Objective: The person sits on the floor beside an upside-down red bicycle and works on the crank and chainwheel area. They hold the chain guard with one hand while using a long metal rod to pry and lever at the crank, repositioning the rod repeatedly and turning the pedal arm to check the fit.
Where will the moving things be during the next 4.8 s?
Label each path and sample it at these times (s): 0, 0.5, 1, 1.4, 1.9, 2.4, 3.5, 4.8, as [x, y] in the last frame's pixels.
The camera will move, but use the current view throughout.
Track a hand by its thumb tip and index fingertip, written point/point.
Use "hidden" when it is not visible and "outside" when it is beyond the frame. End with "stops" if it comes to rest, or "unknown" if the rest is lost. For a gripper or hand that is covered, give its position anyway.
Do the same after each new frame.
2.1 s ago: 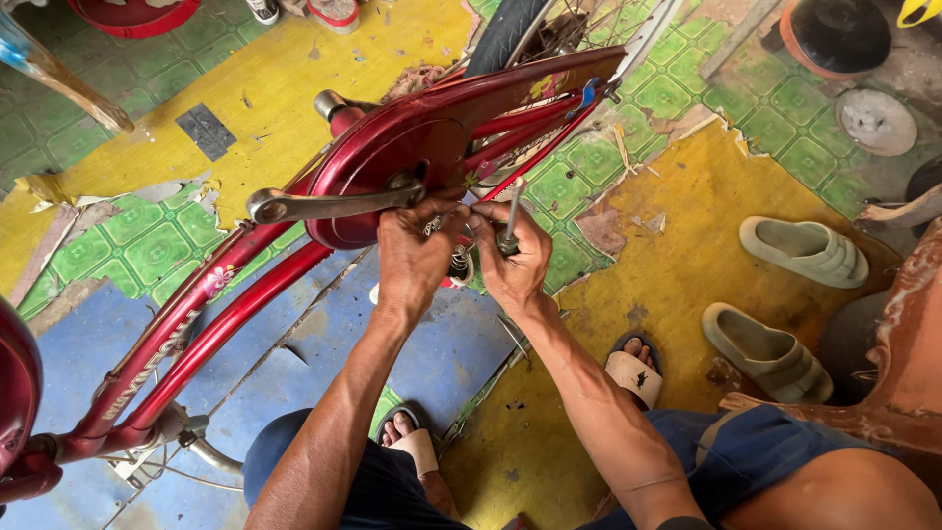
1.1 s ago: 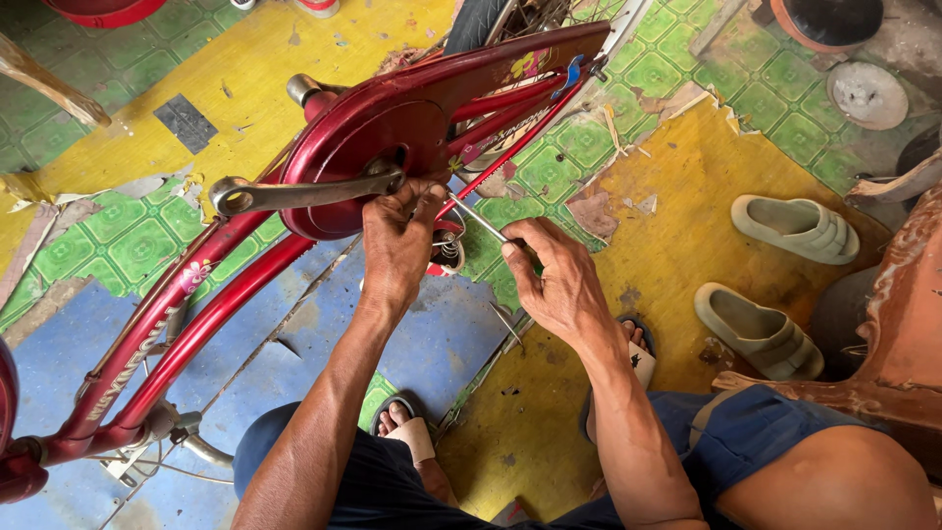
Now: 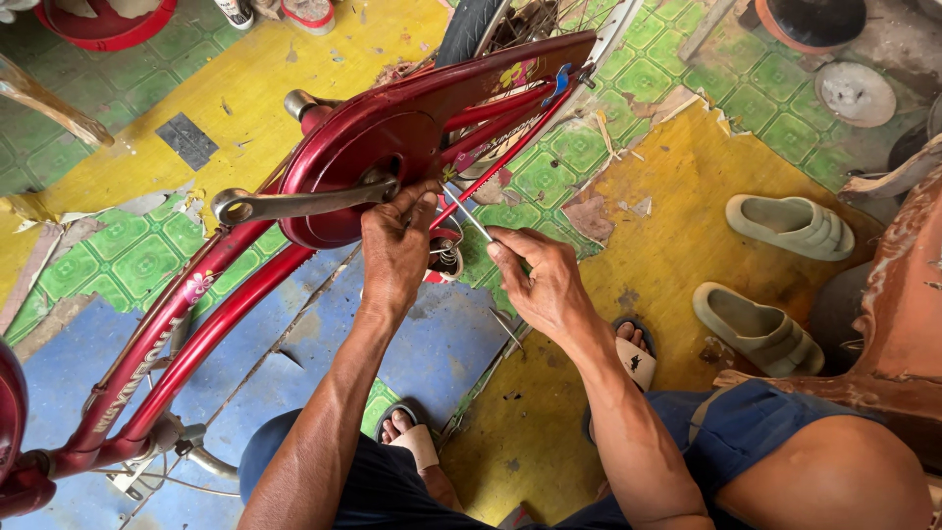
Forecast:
green-handled screwdriver: [487, 237] [483, 215] [480, 209] [481, 209] [483, 205] [491, 205] [487, 201] [504, 207]
left hand: [431, 194]/[442, 186] [428, 186]/[433, 159] [426, 185]/[432, 163] [426, 184]/[435, 163] [426, 182]/[435, 159] [426, 178]/[435, 154] [426, 180]/[434, 159] [435, 195]/[422, 209]
right hand: [491, 246]/[487, 229] [488, 225]/[481, 209] [485, 218]/[479, 201] [485, 217]/[481, 202] [484, 211]/[480, 194] [489, 221]/[496, 186] [499, 214]/[492, 213] [538, 224]/[538, 243]

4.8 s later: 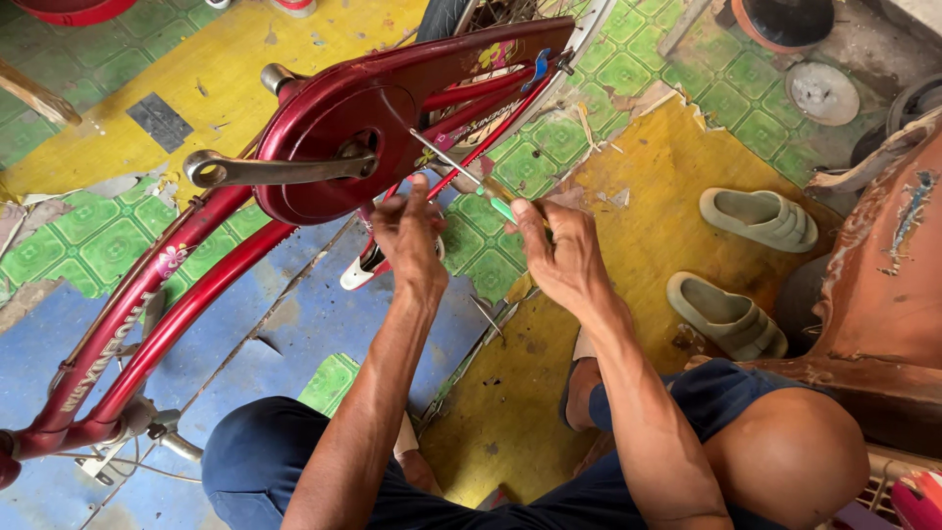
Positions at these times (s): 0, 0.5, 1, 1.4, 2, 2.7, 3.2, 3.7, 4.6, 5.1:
metal bicycle crank: [280, 172] [280, 172] [280, 172] [280, 172] [280, 172] [280, 172] [280, 172] [280, 172] [292, 225] [388, 193]
bicycle rear wheel: [508, 32] [508, 32] [508, 32] [508, 32] [508, 32] [508, 32] [508, 32] [508, 32] [513, 28] [526, 19]
left hand: [415, 176]/[402, 191] [396, 173]/[378, 164] [400, 175]/[373, 160] [399, 176]/[368, 159] [398, 175]/[372, 159] [397, 176]/[371, 159] [397, 177]/[371, 160] [426, 225]/[419, 228] [231, 265]/[233, 282] [447, 236]/[406, 199]
right hand: [516, 204]/[516, 224] [499, 224]/[524, 203] [510, 198]/[503, 227] [484, 219]/[511, 206] [499, 191]/[501, 225] [482, 206]/[505, 204] [485, 194]/[510, 221] [499, 201]/[506, 218] [500, 280]/[514, 294] [497, 283]/[511, 278]

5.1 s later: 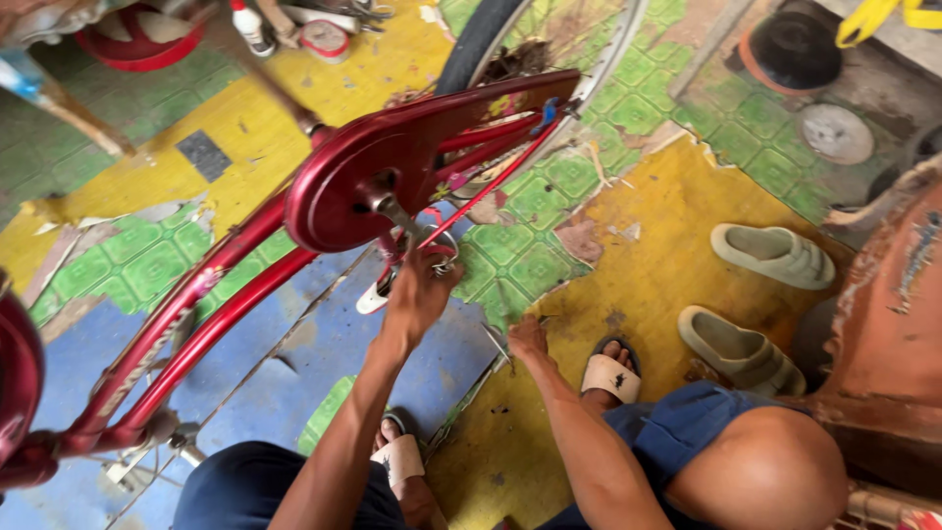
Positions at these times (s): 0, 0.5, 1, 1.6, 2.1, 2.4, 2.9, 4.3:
metal bicycle crank: [403, 224] [403, 136] [326, 216] [412, 205] [406, 133] [319, 240] [405, 218] [426, 134]
left hand: [456, 265]/[420, 230] [458, 252]/[450, 224] [95, 226]/[123, 214] [75, 239]/[114, 221] [88, 235]/[129, 220] [76, 239]/[126, 218] [78, 242]/[131, 223] [95, 232]/[139, 221]
right hand: [506, 311]/[520, 307] [504, 193]/[502, 185] [286, 304]/[274, 231] [417, 244]/[421, 225] [405, 157]/[431, 99] [291, 320]/[315, 279] [393, 262]/[403, 257] [405, 240]/[444, 212]

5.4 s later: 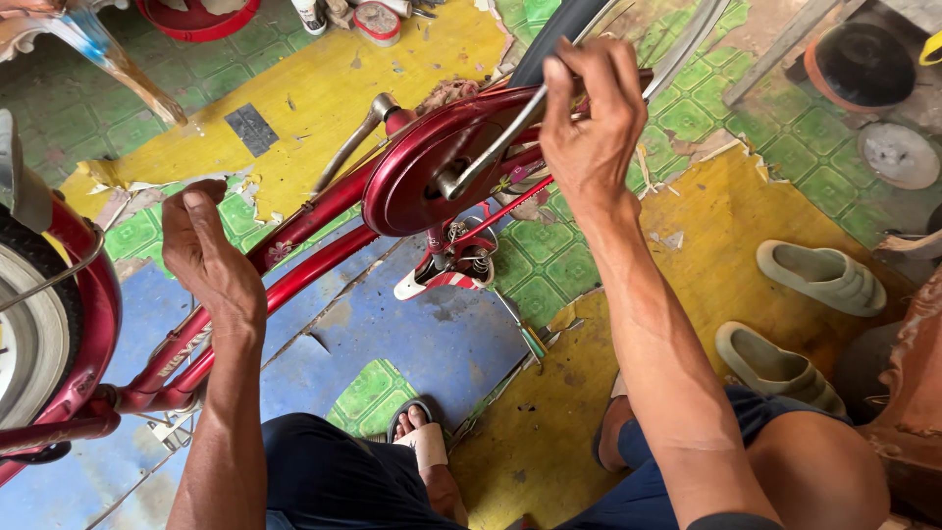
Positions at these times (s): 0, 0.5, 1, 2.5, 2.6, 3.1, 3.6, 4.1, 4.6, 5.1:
metal bicycle crank: [503, 143] [461, 216] [413, 144] [480, 194] [456, 217] [398, 235] [389, 201] [511, 143] [437, 230] [396, 237]
bicycle rear wheel: [611, 59] [607, 65] [610, 65] [606, 66] [606, 65] [621, 65] [629, 62] [608, 66] [604, 67] [623, 64]
left hand: [188, 194]/[218, 192] [180, 193]/[212, 184] [177, 195]/[216, 185] [423, 158]/[363, 124] [449, 150]/[392, 126] [451, 146]/[423, 126] [415, 45]/[427, 117] [409, 25]/[448, 115] [419, 35]/[442, 109] [459, 149]/[437, 129]
right hand: [557, 63]/[559, 53] [480, 249]/[467, 243] [415, 196]/[402, 144] [508, 229]/[510, 192] [476, 259]/[470, 227] [370, 317]/[350, 272] [392, 267]/[374, 209] [552, 162]/[553, 96] [452, 279]/[444, 254] [362, 304]/[373, 267]

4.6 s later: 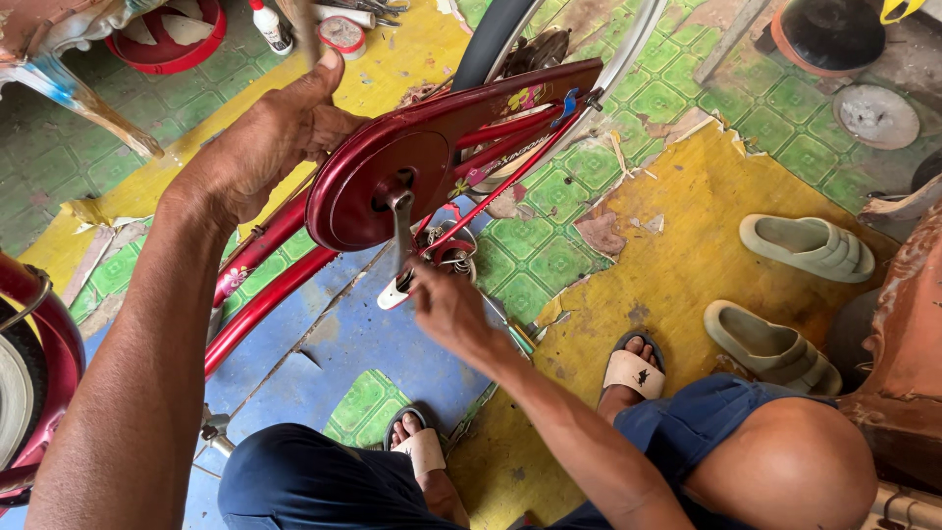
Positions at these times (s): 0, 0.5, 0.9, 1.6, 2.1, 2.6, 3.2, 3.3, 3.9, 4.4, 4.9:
metal bicycle crank: [402, 238] [349, 252] [344, 249] [347, 247] [353, 244] [339, 234] [425, 147] [438, 146] [398, 239] [332, 209] [452, 160]
left hand: [326, 55]/[375, 122] [390, 160]/[373, 142] [390, 156]/[350, 148] [393, 147]/[330, 187] [387, 140]/[339, 170] [262, 97]/[316, 131] [308, 185]/[274, 153] [310, 189]/[268, 152] [260, 197]/[245, 201] [278, 198]/[289, 200] [353, 259]/[294, 196]
right hand: [421, 286]/[412, 262] [320, 321]/[330, 283] [311, 307]/[327, 285] [300, 308]/[308, 270] [288, 308]/[295, 294] [255, 290]/[276, 267] [455, 38]/[461, 44] [478, 56]/[486, 64] [398, 278]/[388, 281] [299, 255]/[280, 214] [498, 142]/[490, 97]

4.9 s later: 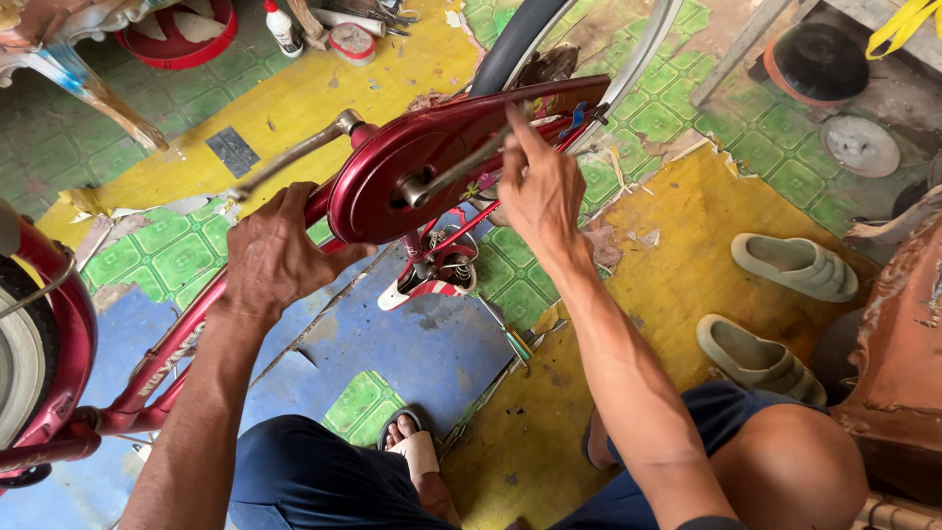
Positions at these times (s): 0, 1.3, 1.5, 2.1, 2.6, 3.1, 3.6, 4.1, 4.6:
metal bicycle crank: [468, 162] [377, 248] [369, 248] [389, 243] [355, 237] [407, 144] [470, 165] [420, 231] [354, 231]
left hand: [369, 252]/[315, 189] [365, 248]/[312, 187] [360, 238]/[313, 187] [362, 240]/[314, 189] [307, 201]/[314, 194] [323, 224]/[312, 191] [345, 216]/[323, 220] [323, 217]/[324, 211] [248, 210]/[258, 200]
right hand: [514, 147]/[508, 104] [349, 311]/[345, 296] [316, 311]/[327, 302] [343, 295]/[353, 297] [300, 284]/[295, 274] [390, 112]/[422, 132] [520, 113]/[524, 127] [426, 271]/[420, 265] [306, 298]/[293, 264]

